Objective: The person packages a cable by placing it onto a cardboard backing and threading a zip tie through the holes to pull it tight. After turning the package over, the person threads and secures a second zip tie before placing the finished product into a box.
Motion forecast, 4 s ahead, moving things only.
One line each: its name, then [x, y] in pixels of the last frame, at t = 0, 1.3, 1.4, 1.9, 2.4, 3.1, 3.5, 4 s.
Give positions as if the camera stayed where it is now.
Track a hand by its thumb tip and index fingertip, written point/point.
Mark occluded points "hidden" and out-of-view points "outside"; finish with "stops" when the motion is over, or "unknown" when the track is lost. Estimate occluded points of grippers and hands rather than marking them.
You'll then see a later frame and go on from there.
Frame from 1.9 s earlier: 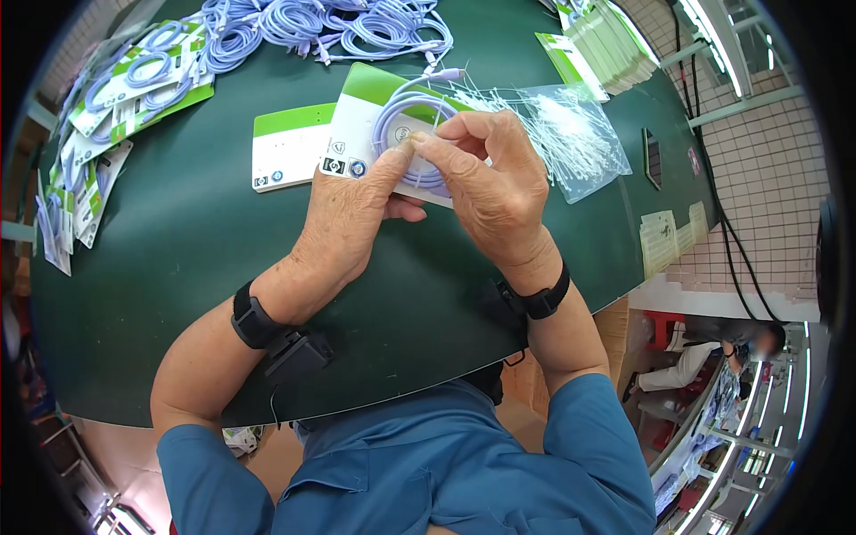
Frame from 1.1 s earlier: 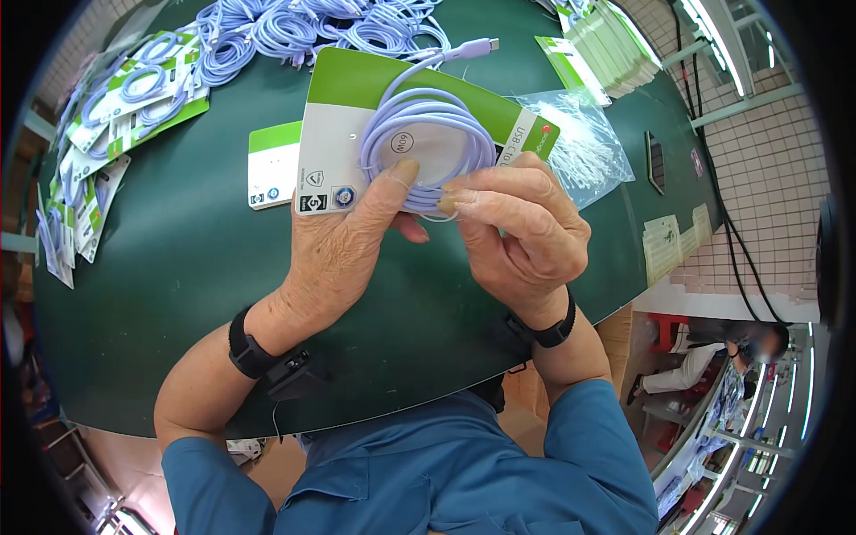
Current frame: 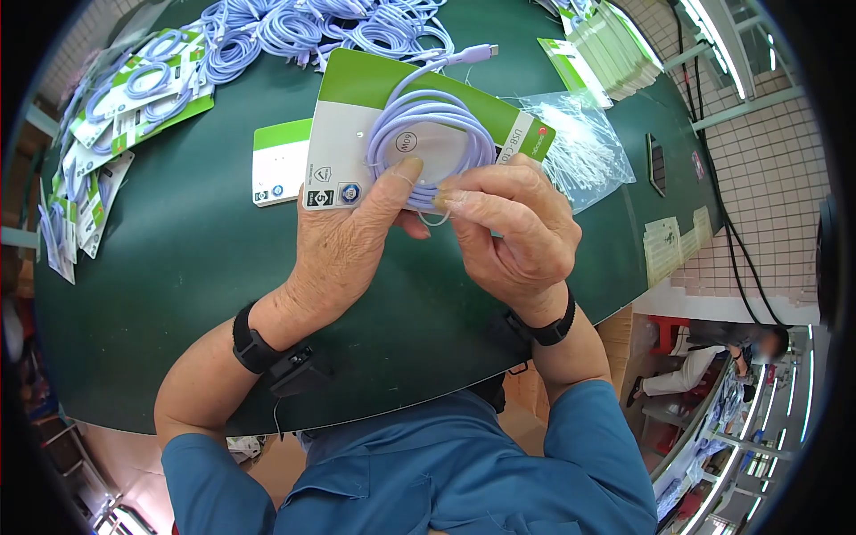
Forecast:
green and white cardboard backing card: [423, 138] [419, 135] [419, 136] [420, 137] [423, 143] [430, 154] [442, 154] [467, 185]
coiled lavender USB cable: [429, 147] [426, 145] [426, 145] [425, 146] [430, 150] [431, 157] [433, 152] [460, 195]
white zip tie: [435, 221] [423, 225] [423, 225] [421, 226] [433, 212] [428, 213] [421, 209] [443, 243]
left hand: [410, 163]/[404, 135] [409, 163]/[402, 136] [408, 164]/[402, 138] [410, 161]/[397, 132] [417, 176]/[413, 157] [415, 177]/[411, 153] [414, 161]/[415, 137] [442, 206]/[438, 159]
right hand: [445, 197]/[454, 196] [436, 214]/[437, 217] [436, 216]/[437, 216] [432, 214]/[433, 216] [441, 192]/[444, 184] [444, 201]/[438, 193] [592, 109]/[591, 103] [499, 219]/[471, 188]

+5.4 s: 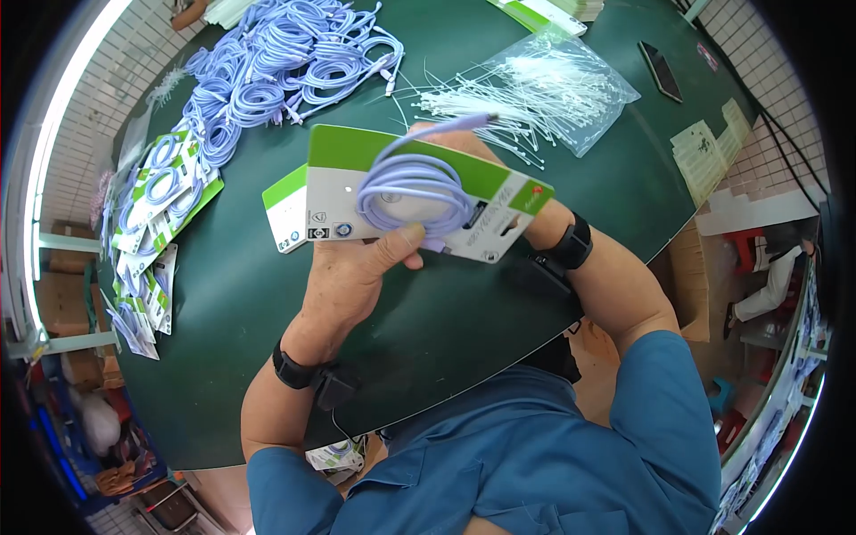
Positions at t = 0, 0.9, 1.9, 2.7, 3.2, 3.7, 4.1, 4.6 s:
green and white cardboard backing card: [421, 191] [405, 179] [395, 181] [346, 161] [393, 181] [383, 209] [384, 213] [376, 212]
coiled lavender USB cable: [415, 197] [394, 178] [364, 183] [324, 164] [374, 192] [372, 222] [380, 219] [371, 218]
left hand: [416, 229]/[399, 181] [383, 196]/[389, 173] [371, 212]/[355, 182] [314, 173]/[321, 167] [309, 240]/[258, 200] [360, 226]/[345, 172] [362, 234]/[363, 182] [365, 236]/[350, 211]
right hand: [401, 205]/[395, 178] [428, 186]/[415, 143] [410, 162]/[415, 156] [405, 131]/[402, 112] [429, 140]/[412, 125] [410, 174]/[397, 156] [398, 198]/[395, 180] [397, 197]/[405, 187]

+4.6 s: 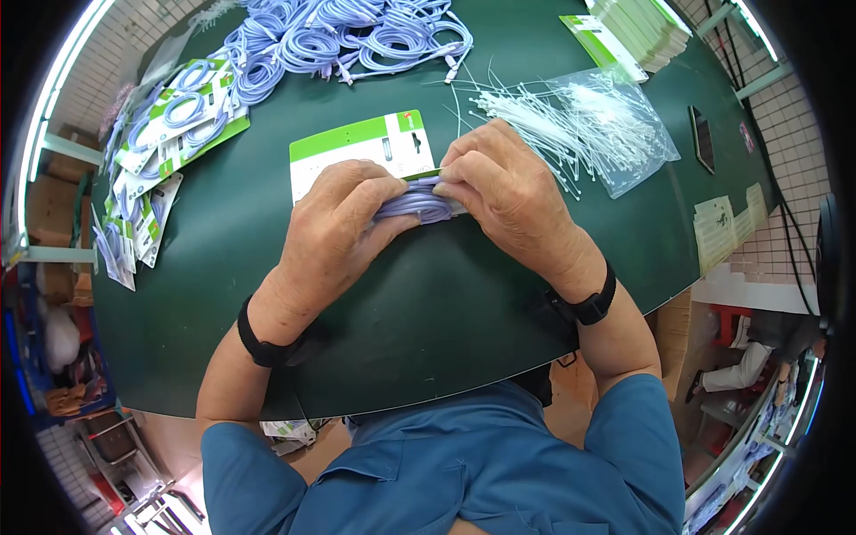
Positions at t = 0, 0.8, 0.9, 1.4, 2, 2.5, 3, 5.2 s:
green and white cardboard backing card: [421, 198] [422, 193] [425, 192] [470, 254] [464, 254] [468, 242] stops
coiled lavender USB cable: [415, 202] [421, 205] [423, 204] [457, 261] [450, 259] [452, 250] stops
white zip tie: hidden hidden hidden [484, 122] [479, 139] [499, 159] [486, 154] [446, 177]
left hand: [400, 219]/[396, 189] [394, 207]/[397, 195] [395, 206]/[399, 195] [432, 263]/[434, 254] [421, 269]/[424, 253] [423, 252]/[429, 240] [423, 249]/[430, 239] [422, 245]/[429, 239]
right hand: [446, 188]/[461, 181] [452, 193]/[459, 182] [454, 192]/[456, 183] [493, 143]/[498, 135] [500, 149]/[510, 142] [504, 156]/[490, 157] [487, 165]/[475, 154] [441, 165]/[441, 167]

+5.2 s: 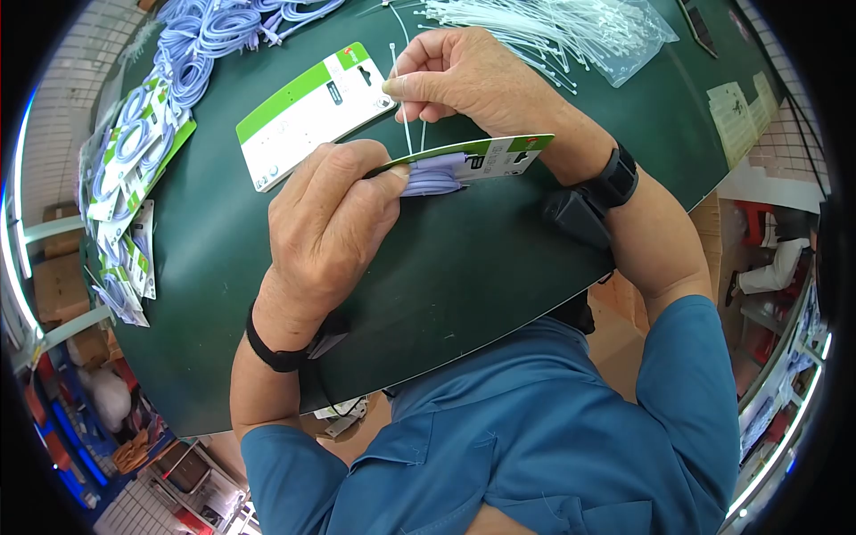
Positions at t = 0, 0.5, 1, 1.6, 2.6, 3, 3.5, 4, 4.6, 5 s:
green and white cardboard backing card: [441, 162] [438, 162] [441, 163] [441, 163] [429, 175] [422, 197] [397, 192] [407, 194] [416, 202] [421, 208]
coiled lavender USB cable: [427, 178] [425, 178] [428, 179] [426, 179] [420, 187] [407, 211] [389, 194] [397, 198] [407, 199] [413, 205]
white zip tie: [424, 135] [422, 136] [424, 136] [421, 138] [417, 209] [416, 238] [415, 224] [421, 226] [433, 228] [438, 235]
white zip tie: [401, 100] [401, 100] [402, 99] [399, 100] [436, 202] [418, 135] [353, 112] [370, 125] [378, 139] [380, 138]
left hand: [389, 187]/[389, 178] [389, 187]/[386, 179] [392, 190]/[390, 179] [390, 189]/[389, 178] [388, 190]/[380, 190] [379, 197]/[378, 177] [365, 178]/[364, 162] [370, 185]/[373, 165] [373, 185]/[377, 167] [380, 188]/[385, 177]
right hand: [389, 88]/[393, 91] [390, 84]/[395, 90] [390, 84]/[395, 90] [386, 89]/[392, 94] [397, 150]/[390, 150] [404, 128]/[397, 134] [405, 165]/[371, 121] [390, 151]/[379, 119] [374, 125]/[384, 120] [369, 123]/[379, 116]

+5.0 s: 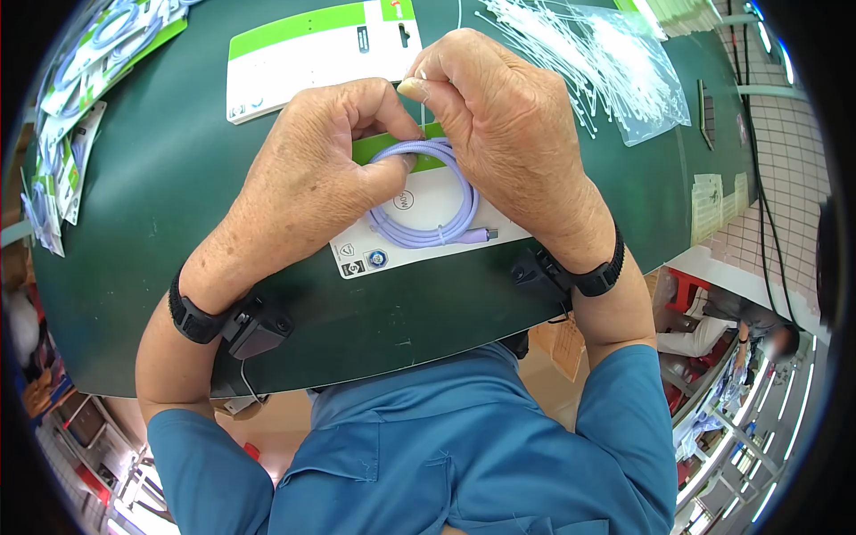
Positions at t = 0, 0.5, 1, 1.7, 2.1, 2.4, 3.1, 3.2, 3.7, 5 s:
green and white cardboard backing card: [431, 199] [430, 195] [426, 196] [423, 182] [411, 171] [400, 170] [403, 171] [402, 171] [403, 171] [438, 142]
coiled lavender USB cable: [423, 194] [420, 191] [412, 194] [411, 181] [399, 170] [388, 170] [393, 171] [392, 171] [391, 172] [373, 154]
white zip tie: [441, 235] [438, 232] [433, 235] [432, 224] [425, 219] [412, 222] [413, 221] [412, 221] [414, 221] hidden
white zip tie: [423, 107] [421, 103] [433, 115] [430, 142] [427, 135] [428, 137] [428, 135] [426, 134] [418, 137] hidden
left hand: [391, 162]/[401, 151] [388, 161]/[398, 147] [391, 158]/[406, 140] [377, 153]/[404, 128] [359, 137]/[396, 108] [350, 136]/[397, 108] [347, 141]/[394, 111] [347, 141]/[394, 112] [348, 141]/[393, 111] [354, 69]/[371, 19]
right hand: [416, 85]/[436, 82] [415, 95]/[427, 83] [423, 137]/[404, 117] [442, 177]/[423, 152] [451, 152]/[454, 154] [444, 172]/[454, 179] [433, 164]/[466, 167] [431, 164]/[461, 167] [423, 165]/[454, 171] [494, 158]/[485, 96]

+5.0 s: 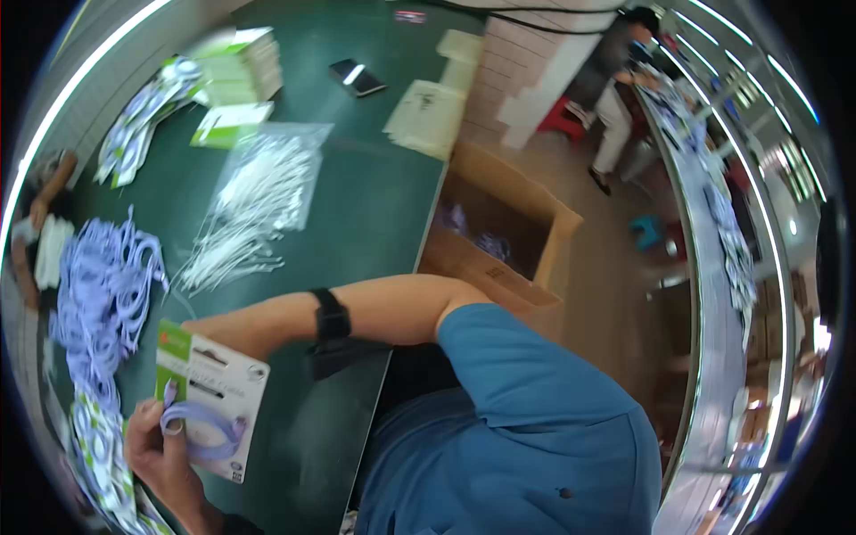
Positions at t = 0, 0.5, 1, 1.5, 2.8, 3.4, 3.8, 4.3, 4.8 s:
green and white cardboard backing card: [210, 404] [295, 286] [504, 275] [500, 294] [467, 316] [449, 316] [450, 305] [524, 279] [544, 308]
coiled lavender USB cable: [201, 431] [286, 307] [495, 281] [491, 294] [459, 319] [445, 318] [443, 315] [514, 293] [532, 323]
left hand: [171, 422]/[158, 405] [277, 282]/[254, 256] [512, 260]/[488, 232] [509, 273]/[484, 249] [466, 298]/[468, 275] [441, 299]/[444, 275] [444, 301]/[435, 270] [495, 264]/[466, 244] [534, 309]/[510, 273]
right hand: [209, 402]/[192, 386] [312, 283]/[302, 248] [543, 288]/[546, 271] [531, 296]/[536, 284] [464, 261]/[483, 261] [450, 249]/[465, 250] [466, 262]/[478, 252] [559, 325]/[554, 300] [563, 343]/[551, 310]

